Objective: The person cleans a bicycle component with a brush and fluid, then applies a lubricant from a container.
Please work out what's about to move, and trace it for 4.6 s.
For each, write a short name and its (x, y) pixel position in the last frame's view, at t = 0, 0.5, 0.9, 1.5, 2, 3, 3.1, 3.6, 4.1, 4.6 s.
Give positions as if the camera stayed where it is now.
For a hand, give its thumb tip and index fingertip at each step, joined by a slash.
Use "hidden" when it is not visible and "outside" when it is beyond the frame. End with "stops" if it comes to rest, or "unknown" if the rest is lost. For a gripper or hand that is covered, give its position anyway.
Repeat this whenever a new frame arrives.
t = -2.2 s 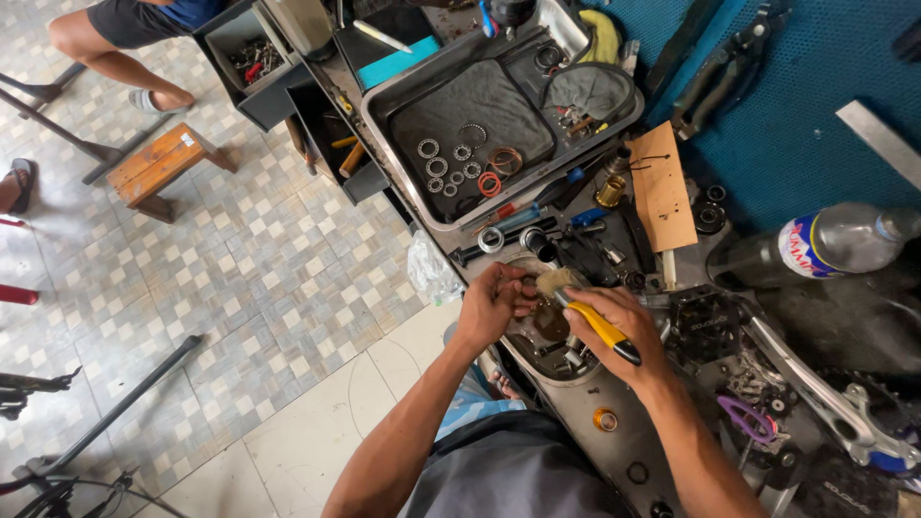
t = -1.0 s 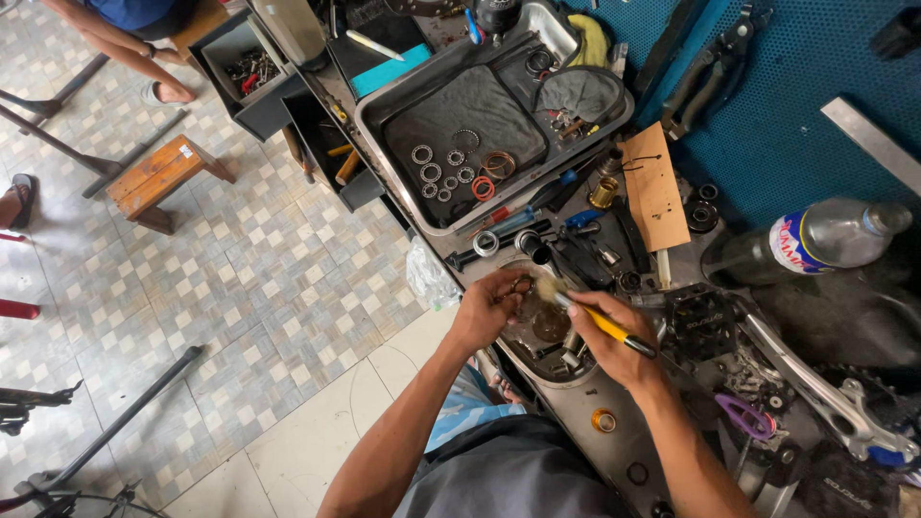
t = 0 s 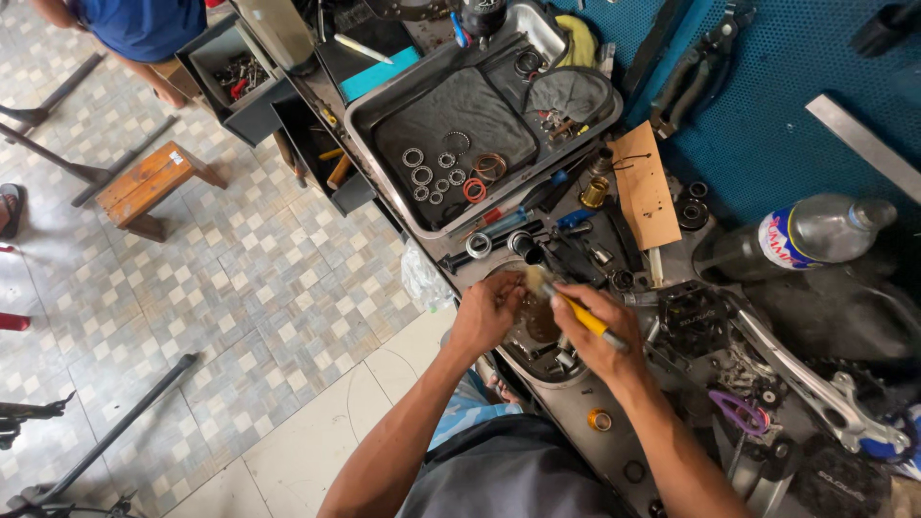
yellow-handled paintbrush: (578, 309) (573, 339) (579, 306) (591, 311) (597, 312) (582, 321) (587, 313) (589, 316) (576, 338) (600, 315)
right hand: (561, 305)/(562, 288) (557, 335)/(570, 316) (554, 298)/(555, 280) (566, 296)/(572, 286) (574, 298)/(576, 294) (558, 318)/(563, 298) (562, 315)/(567, 294) (563, 320)/(569, 295) (563, 341)/(566, 321) (575, 303)/(577, 289)

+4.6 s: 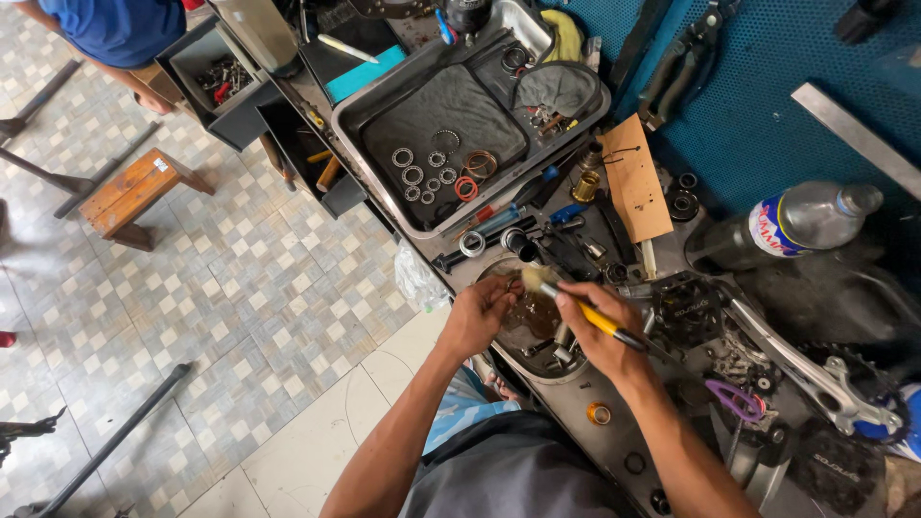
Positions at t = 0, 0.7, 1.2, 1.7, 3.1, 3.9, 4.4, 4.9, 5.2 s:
yellow-handled paintbrush: (586, 308) (551, 343) stops
dark plastic oil jug: (823, 299) (823, 299) (801, 273) (799, 279) (891, 303) (650, 344) (624, 339) (616, 334) (616, 330)
thin metal bearing ring: (512, 292) (499, 283) (495, 284) (496, 281) (501, 280) (518, 288) (529, 298) (523, 293) (520, 291)
left hand: (513, 297)/(521, 281) (513, 289)/(501, 284) (506, 282)/(498, 284) (504, 282)/(493, 284) (511, 290)/(502, 286) (506, 295)/(513, 280) (527, 301)/(524, 299) (525, 292)/(520, 284) (527, 295)/(516, 285)
right hand: (560, 297)/(562, 283) (610, 323)/(608, 299) (830, 247)/(875, 230) (832, 250)/(871, 217) outside (562, 310)/(579, 280) (544, 313)/(540, 273) (541, 306)/(529, 261) (543, 300)/(537, 265)

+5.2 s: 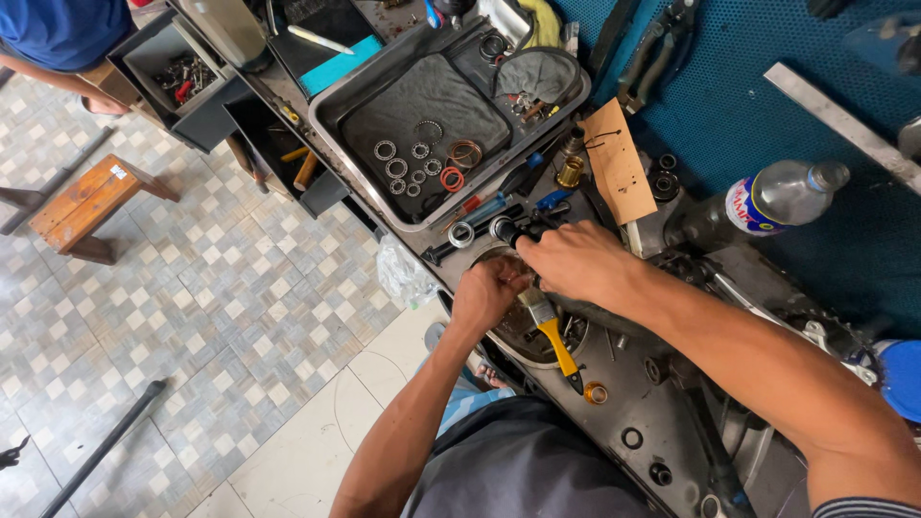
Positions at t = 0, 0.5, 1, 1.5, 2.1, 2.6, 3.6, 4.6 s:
yellow-handled paintbrush: (551, 332) (551, 332) (551, 332) (551, 332) (551, 332) (551, 332) (550, 326) (561, 284)
dark plastic oil jug: (619, 309) (629, 311) (861, 307) (856, 261) (846, 255) (812, 264) stops
thin metal bearing ring: (518, 278) (521, 272) (512, 278) (513, 276) (510, 273) (505, 268) (503, 268) (491, 277)
left hand: (526, 282)/(514, 272) (525, 275)/(517, 268) (522, 275)/(511, 275) (522, 275)/(510, 276) (521, 271)/(507, 273) (513, 274)/(506, 265) (507, 269)/(503, 270) (487, 281)/(493, 261)
right hand: (544, 285)/(537, 251) (547, 284)/(547, 246) (838, 285)/(914, 273) (878, 261)/outside (895, 247)/(920, 250) (817, 236)/(846, 214) (550, 374)/(579, 319) (550, 280)/(541, 276)

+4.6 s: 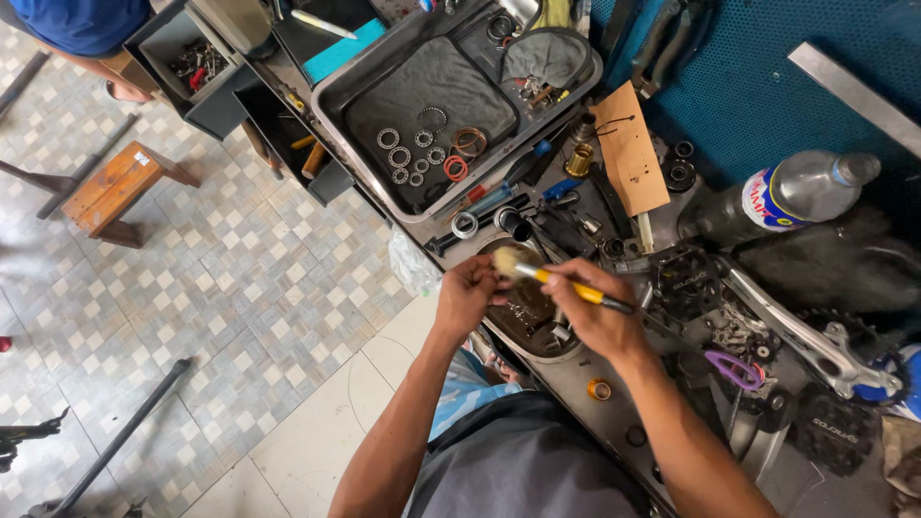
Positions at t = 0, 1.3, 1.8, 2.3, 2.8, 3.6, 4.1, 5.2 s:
yellow-handled paintbrush: (567, 283) (577, 296) (568, 313) (579, 278) (577, 286) (565, 295) (583, 295) (569, 294)
thin metal bearing ring: (498, 273) (510, 269) (507, 269) (510, 265) (506, 264) (504, 280) (512, 261) (508, 268)
left hand: (493, 278)/(500, 256) (500, 269)/(500, 261) (502, 270)/(508, 250) (507, 277)/(512, 261) (505, 271)/(509, 248) (506, 281)/(516, 269) (503, 272)/(509, 251) (498, 267)/(499, 253)
right hand: (553, 280)/(546, 275) (567, 301)/(567, 280) (559, 322)/(563, 306) (567, 276)/(567, 261) (565, 280)/(563, 279) (546, 290)/(541, 276) (565, 279)/(564, 281) (558, 300)/(555, 277)

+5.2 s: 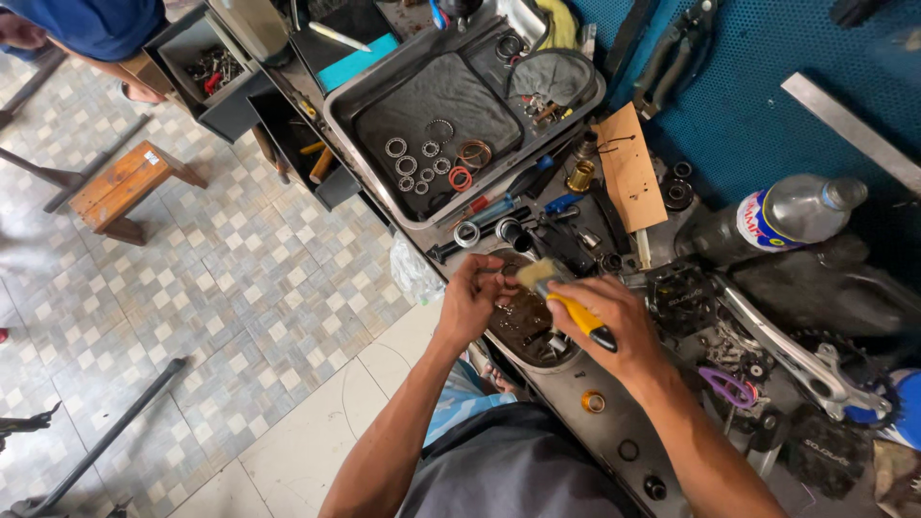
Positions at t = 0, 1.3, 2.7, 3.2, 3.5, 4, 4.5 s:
yellow-handled paintbrush: (568, 305) (573, 290) (566, 315) (600, 299) (606, 300) (607, 302) (618, 308)
thin metal bearing ring: (508, 278) (511, 278) (507, 276) (515, 290) (513, 274) (509, 277) (571, 285)
left hand: (498, 276)/(500, 263) (505, 287)/(514, 277) (505, 276)/(517, 266) (519, 285)/(509, 285) (511, 259)/(512, 287) (513, 288)/(519, 274) (568, 328)/(555, 311)
right hand: (558, 310)/(555, 287) (554, 282)/(555, 264) (550, 318)/(548, 298) (582, 293)/(582, 274) (589, 293)/(589, 274) (588, 296)/(589, 277) (598, 299)/(599, 279)

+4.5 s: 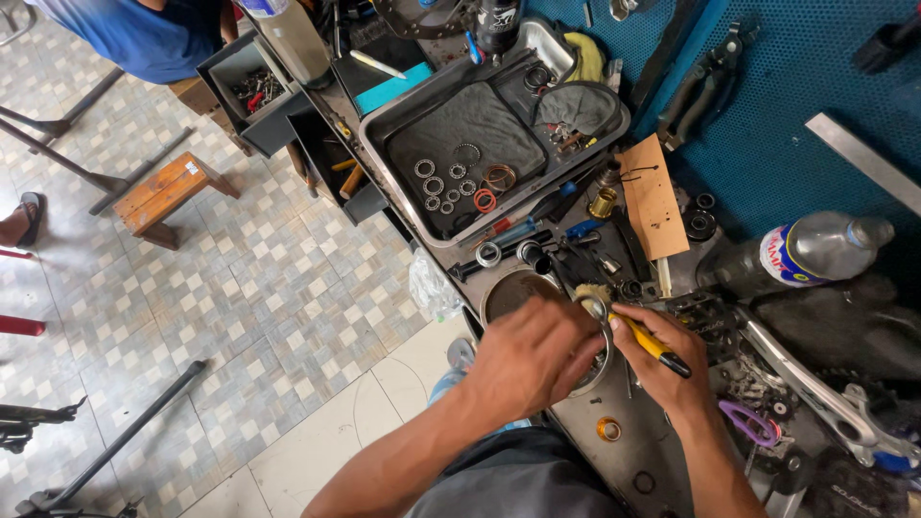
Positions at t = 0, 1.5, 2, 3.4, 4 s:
yellow-handled paintbrush: (636, 332) (656, 336) (636, 352) (596, 345) (595, 334)
thin metal bearing ring: (593, 308) (538, 146) stops
left hand: (587, 350)/(574, 333) (541, 334)/(540, 317) (537, 351)/(541, 329) (522, 305)/(519, 297) (523, 317)/(523, 304)
right hand: (616, 322)/(618, 303) (634, 328)/(640, 307) (619, 348)/(623, 326) (580, 341)/(578, 330) (574, 327)/(573, 314)

